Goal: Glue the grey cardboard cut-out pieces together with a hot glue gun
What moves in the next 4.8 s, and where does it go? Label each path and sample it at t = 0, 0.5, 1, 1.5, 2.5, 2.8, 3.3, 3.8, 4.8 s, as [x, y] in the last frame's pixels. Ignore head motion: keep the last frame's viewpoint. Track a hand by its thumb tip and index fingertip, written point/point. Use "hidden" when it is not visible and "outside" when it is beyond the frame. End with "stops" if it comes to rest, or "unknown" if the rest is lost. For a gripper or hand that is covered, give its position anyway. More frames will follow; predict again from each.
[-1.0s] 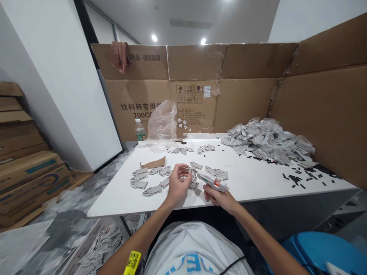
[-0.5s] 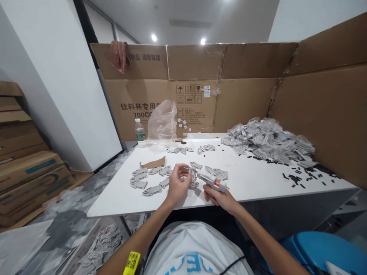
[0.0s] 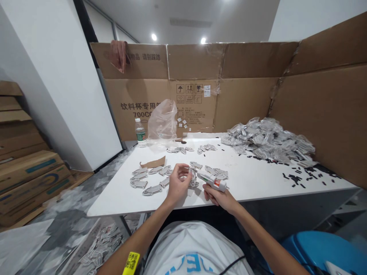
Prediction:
white hot glue gun: [215, 183] [214, 181] [216, 181] [217, 180] [220, 176] stops
grey cardboard cut-out piece: [192, 175] [190, 174] [190, 174] [189, 173] [194, 181] stops
left hand: [193, 172]/[188, 168] [191, 172]/[186, 168] [192, 171]/[187, 168] [189, 170]/[185, 167] [190, 179]/[197, 178] [193, 183]/[197, 180] [194, 179]/[195, 175] [191, 165]/[187, 160] [195, 167]/[192, 158]
right hand: [202, 184]/[208, 198] [202, 184]/[207, 196] [203, 183]/[207, 196] [204, 185]/[208, 197] [209, 178]/[211, 187] [209, 179]/[211, 188] [209, 178]/[210, 186] stops

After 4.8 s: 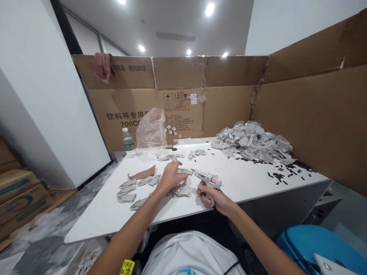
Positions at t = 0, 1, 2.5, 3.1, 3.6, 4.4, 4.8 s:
grey cardboard cut-out piece: hidden [192, 189] [185, 174] [185, 174] [185, 174] [184, 173] [176, 168]
left hand: [186, 175]/[183, 166] [203, 194]/[196, 187] [189, 176]/[186, 176] [188, 177]/[185, 176] [188, 177]/[185, 177] [182, 176]/[183, 175] [178, 171]/[177, 169]
right hand: [199, 186]/[202, 192] [198, 186]/[201, 189] [194, 189]/[198, 198] [194, 190]/[200, 203] [195, 190]/[201, 203] [193, 191]/[198, 198] [194, 193]/[197, 199]

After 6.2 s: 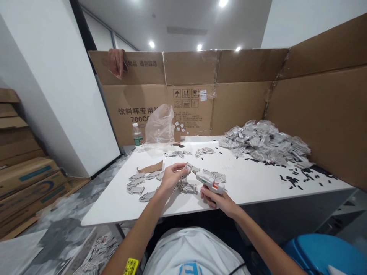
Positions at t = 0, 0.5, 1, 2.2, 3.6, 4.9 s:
grey cardboard cut-out piece: [185, 168] [188, 172] [189, 172] [189, 174] [188, 172] [179, 174]
left hand: [191, 169]/[187, 166] [193, 172]/[190, 170] [193, 173]/[190, 170] [193, 174]/[191, 170] [192, 173]/[189, 170] [186, 176]/[185, 169]
right hand: [202, 187]/[203, 198] [202, 186]/[203, 196] [201, 186]/[204, 197] [200, 186]/[206, 200] [201, 186]/[204, 196] [206, 181]/[209, 191]

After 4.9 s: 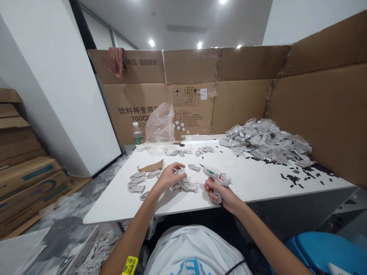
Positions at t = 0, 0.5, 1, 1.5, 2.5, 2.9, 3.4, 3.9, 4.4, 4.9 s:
grey cardboard cut-out piece: [179, 173] [189, 169] hidden hidden hidden hidden hidden hidden hidden hidden
grey cardboard cut-out piece: [194, 167] [194, 167] [195, 168] [195, 168] [198, 161] [200, 163] stops
left hand: [187, 175]/[185, 168] [194, 172]/[194, 166] [203, 177]/[203, 172] [194, 170]/[196, 167] [202, 165]/[199, 165] [203, 166]/[202, 166] stops
right hand: [206, 180]/[209, 189] [209, 175]/[210, 184] [210, 172]/[211, 181] [209, 174]/[210, 180] [206, 176]/[208, 186] [207, 176]/[208, 185] [208, 175]/[211, 187] [208, 175]/[211, 188] [206, 176]/[209, 192] [207, 176]/[211, 188]

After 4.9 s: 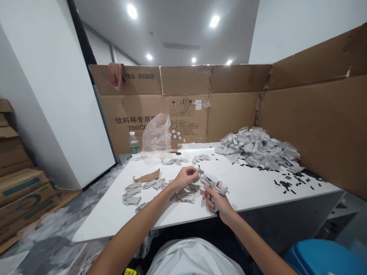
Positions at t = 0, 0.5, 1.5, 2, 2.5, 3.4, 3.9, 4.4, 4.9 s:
left hand: [202, 176]/[199, 175] [201, 174]/[198, 174] [200, 175]/[197, 172] [200, 177]/[198, 174] [200, 178]/[199, 175] [200, 177]/[198, 174] [197, 175]/[196, 172] [197, 174]/[196, 171] [198, 172]/[196, 169]

